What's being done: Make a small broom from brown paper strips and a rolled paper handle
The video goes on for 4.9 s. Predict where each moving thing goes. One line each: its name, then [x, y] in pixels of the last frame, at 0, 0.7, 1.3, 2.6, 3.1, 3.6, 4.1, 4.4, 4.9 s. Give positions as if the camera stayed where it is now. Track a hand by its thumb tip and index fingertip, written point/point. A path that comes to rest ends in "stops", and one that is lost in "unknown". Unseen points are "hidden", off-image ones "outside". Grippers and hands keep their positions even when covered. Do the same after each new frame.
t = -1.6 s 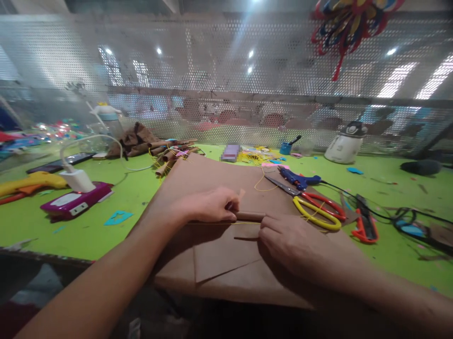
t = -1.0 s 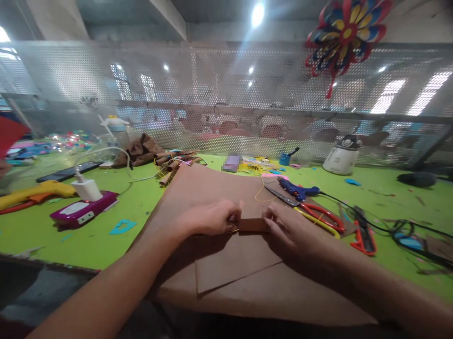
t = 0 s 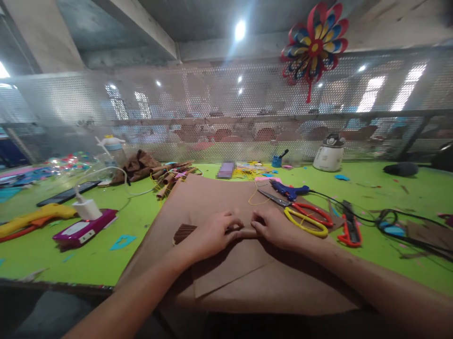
brown paper broom with rolled handle: [239, 234] [239, 234] [238, 232] [238, 224] [241, 219] [241, 218] [240, 216] [241, 214] [242, 206]
left hand: [244, 233]/[244, 231] [245, 234]/[242, 236] [244, 231]/[241, 236] [237, 226]/[241, 216] [240, 221]/[239, 223] [235, 218]/[235, 218] [238, 217]/[234, 220] [235, 216]/[237, 215] [232, 203]/[241, 198]
right hand: [255, 223]/[255, 229] [252, 236]/[253, 235] [253, 237]/[255, 236] [253, 228]/[253, 231] [255, 226]/[258, 228] [254, 223]/[257, 225] [253, 218]/[256, 223] [254, 218]/[255, 221] [259, 211]/[258, 218]

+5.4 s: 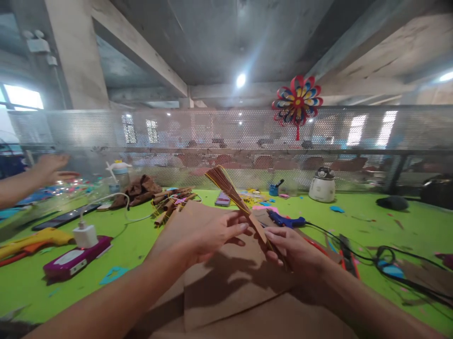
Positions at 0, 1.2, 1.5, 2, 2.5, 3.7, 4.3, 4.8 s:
brown paper broom with rolled handle: [249, 216] [240, 224] [244, 227] [242, 229] [238, 223] [233, 216] [223, 208] [243, 215]
left hand: [249, 227]/[259, 221] [245, 224]/[248, 222] [249, 229]/[251, 227] [243, 223]/[248, 218] [240, 220]/[244, 217] [236, 217]/[239, 214] [227, 211]/[228, 207] [247, 230]/[247, 224]
right hand: [266, 234]/[264, 249] [239, 245]/[243, 257] [247, 244]/[246, 257] [250, 248]/[252, 263] [252, 252]/[254, 257] [260, 248]/[255, 240] [264, 237]/[268, 246] [240, 266]/[237, 273]

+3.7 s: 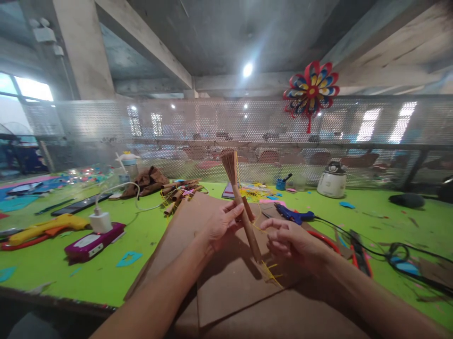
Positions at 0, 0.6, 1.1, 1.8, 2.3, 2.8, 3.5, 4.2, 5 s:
brown paper broom with rolled handle: [242, 207] [232, 199] [253, 206] [253, 215] [250, 213] [247, 214] [243, 215] [244, 222] [247, 221]
left hand: [246, 208]/[248, 205] [237, 202]/[237, 198] [258, 220]/[258, 215] [256, 219]/[256, 217] [253, 215]/[254, 212] unknown
right hand: [270, 239]/[265, 231] [273, 229]/[277, 237] [250, 255]/[246, 261] [248, 251]/[251, 268] [250, 254]/[249, 260] [305, 192]/[307, 200] [315, 209]/[310, 207] [301, 213]/[297, 207] [296, 216]/[292, 232]

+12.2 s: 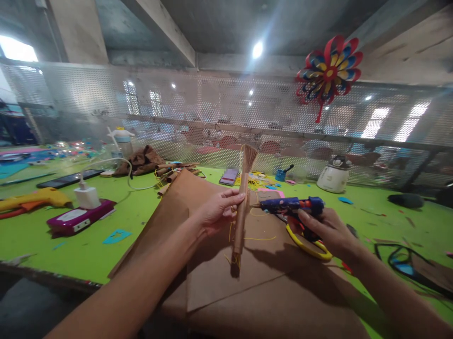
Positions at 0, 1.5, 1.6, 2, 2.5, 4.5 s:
blue hot glue gun: [294, 205] [290, 212] [290, 211] [293, 212] [290, 216] [291, 209]
right hand: [296, 214]/[295, 231] [292, 222]/[296, 232] [292, 221]/[296, 230] [294, 222]/[299, 232] [293, 225]/[296, 232] [294, 220]/[296, 229]

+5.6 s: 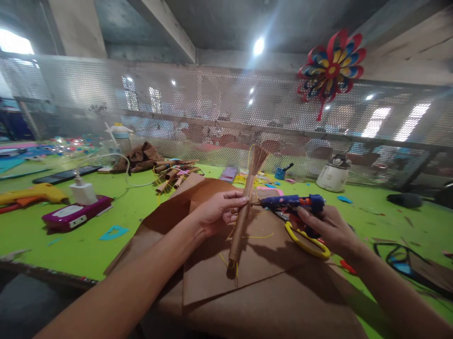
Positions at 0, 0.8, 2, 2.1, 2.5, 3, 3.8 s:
brown paper broom with rolled handle: [245, 203] [246, 203] [242, 204] [241, 203] [237, 195] [234, 195] [232, 184]
blue hot glue gun: [295, 203] [297, 201] [290, 213] [290, 213] [300, 195] [297, 199] [302, 201]
left hand: [249, 201]/[251, 200] [250, 201]/[253, 199] [246, 198]/[248, 198] [245, 197]/[246, 197] [243, 195]/[240, 194] [241, 195]/[238, 193] [242, 195]/[238, 190]
right hand: [296, 210]/[295, 224] [298, 208]/[292, 221] [292, 223]/[292, 233] [293, 223]/[293, 233] [295, 203]/[296, 202] [300, 206]/[300, 202] [251, 203]/[247, 204]

